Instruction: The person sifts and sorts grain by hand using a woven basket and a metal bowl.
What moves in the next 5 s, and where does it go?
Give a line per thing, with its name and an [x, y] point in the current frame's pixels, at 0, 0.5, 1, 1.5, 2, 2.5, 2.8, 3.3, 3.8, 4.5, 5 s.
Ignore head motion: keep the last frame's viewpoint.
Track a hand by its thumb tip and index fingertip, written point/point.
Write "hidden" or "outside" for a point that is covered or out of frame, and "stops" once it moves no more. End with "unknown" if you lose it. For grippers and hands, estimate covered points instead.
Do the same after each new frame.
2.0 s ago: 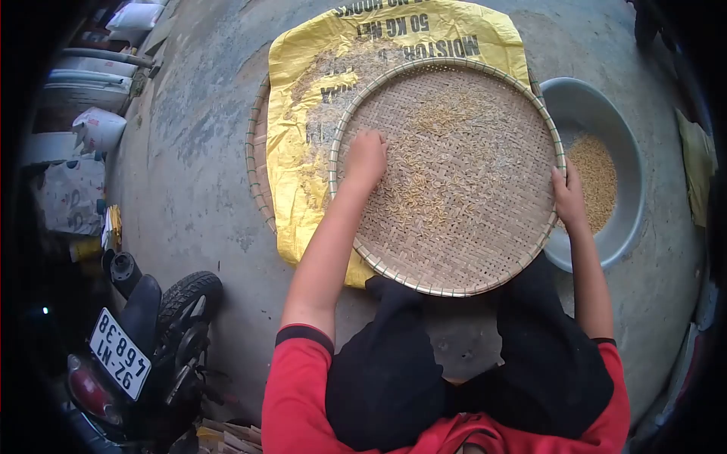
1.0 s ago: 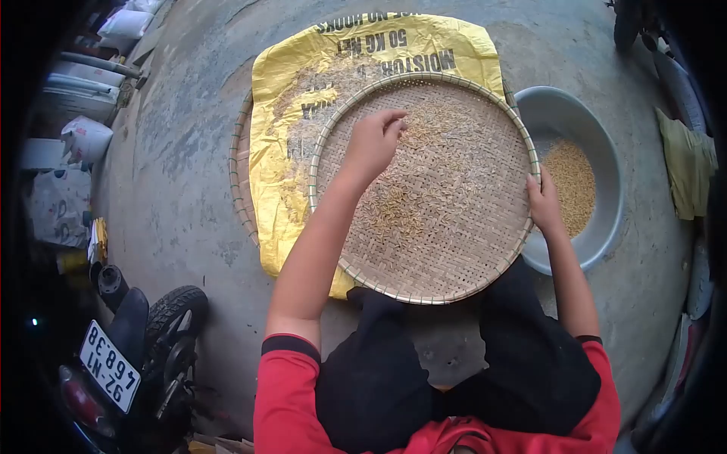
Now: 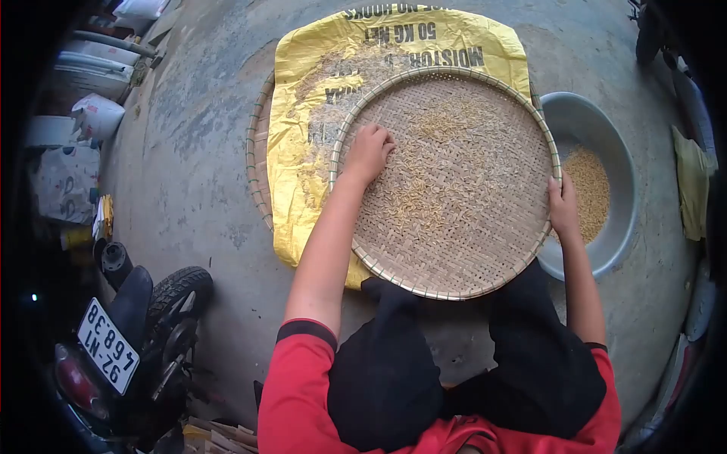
left hand: [392, 146]/[387, 143] [392, 149]/[388, 147] [393, 151]/[387, 148] [458, 113]/[457, 115] [369, 128]/[365, 122] [382, 148]/[377, 146] [386, 149]/[381, 147] [391, 154]/[384, 151] [390, 148]/[383, 148] [383, 137]/[378, 135] [394, 149]/[387, 148]

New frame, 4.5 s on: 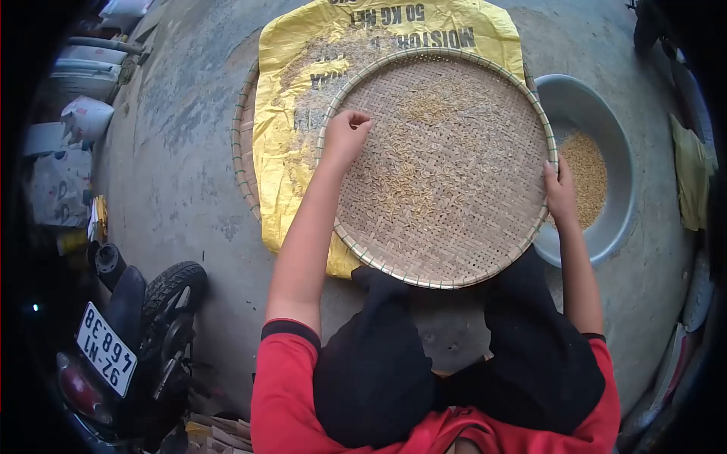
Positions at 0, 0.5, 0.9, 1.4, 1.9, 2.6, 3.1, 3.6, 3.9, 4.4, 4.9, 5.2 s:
left hand: [370, 122]/[365, 120] [382, 133]/[374, 132] [494, 137]/[510, 136] [379, 122]/[370, 112] [371, 117]/[366, 114] [482, 90]/[480, 72] [395, 129]/[389, 125] [396, 126]/[387, 124] [395, 124]/[388, 125] [376, 112]/[378, 102] [388, 122]/[385, 119] [390, 124]/[385, 123]
right hand: [545, 162]/[548, 152] [544, 162]/[547, 152] [545, 162]/[547, 152] [545, 163]/[547, 153] [544, 163]/[546, 152] [544, 164]/[546, 152] [544, 163]/[546, 151] [544, 163]/[547, 152] [544, 162]/[547, 150] [545, 162]/[547, 151] [559, 157]/[541, 160] [559, 156]/[540, 157]

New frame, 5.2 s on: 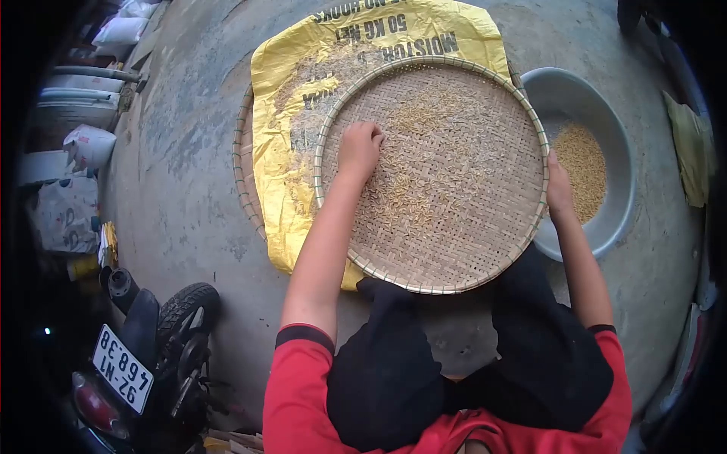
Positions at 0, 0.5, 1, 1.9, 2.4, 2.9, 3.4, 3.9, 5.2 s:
round woven bamboo sifting basket: [432, 175] [432, 175] [432, 175] [432, 174] [433, 174] [433, 174] [434, 170] [433, 171] [420, 146]
left hand: [382, 137]/[377, 136] [411, 103]/[418, 91] [385, 134]/[380, 130] [455, 90]/[452, 80] [390, 130]/[385, 124] [387, 125]/[384, 123] [567, 119]/[564, 111] [352, 172]/[345, 164] [311, 166]/[309, 155]
right hand: [551, 150]/[533, 154] [552, 150]/[534, 155] [551, 150]/[531, 155] [550, 152]/[529, 157] [552, 151]/[532, 156] [552, 152]/[532, 157] [549, 154]/[530, 156] [548, 154]/[532, 158] [549, 122]/[553, 130]

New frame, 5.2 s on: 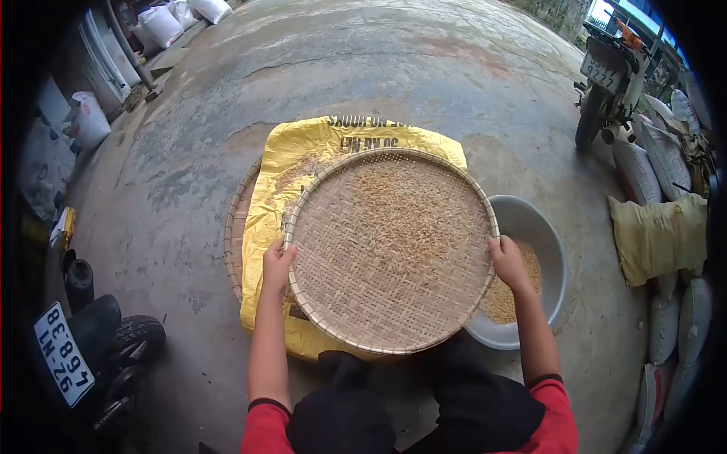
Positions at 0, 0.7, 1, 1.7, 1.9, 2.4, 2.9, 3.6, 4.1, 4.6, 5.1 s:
round woven bamboo sifting basket: [392, 251] [370, 251] [373, 252] [384, 256] stops
left hand: [303, 248]/[302, 239] [274, 247]/[270, 239] [279, 246]/[271, 235] [279, 264]/[275, 254] [100, 433]/[89, 371] unknown
right hand: [490, 240]/[493, 246] [469, 237]/[472, 243] [471, 235]/[475, 239] [484, 246]/[494, 235] [623, 244]/[619, 209] unknown

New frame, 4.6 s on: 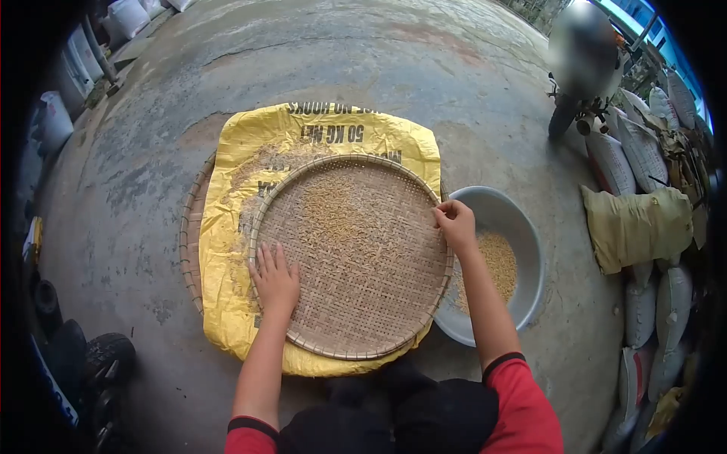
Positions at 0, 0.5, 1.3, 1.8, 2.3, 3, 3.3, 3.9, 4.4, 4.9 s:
right hand: [434, 210]/[437, 210] [421, 229]/[425, 220] [410, 228]/[415, 227] [409, 231]/[413, 225] [445, 232]/[449, 220] [437, 232]/[442, 230] [431, 244]/[434, 238] [396, 240]/[399, 239] [447, 238]/[448, 237] [422, 249]/[422, 240]

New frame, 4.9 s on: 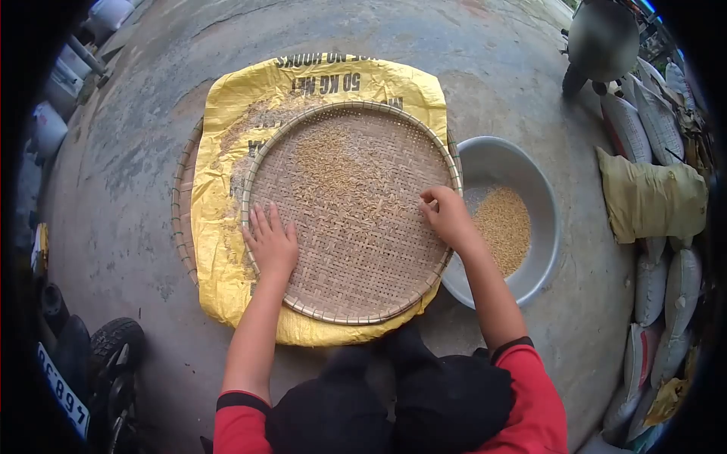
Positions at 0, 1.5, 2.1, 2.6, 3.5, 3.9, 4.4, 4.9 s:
right hand: [427, 203]/[427, 193] [415, 199]/[420, 195] [418, 207]/[418, 199] [420, 210]/[424, 206] [395, 217]/[405, 204] [399, 205]/[406, 202] [468, 211]/[475, 209] [411, 206]/[411, 195]

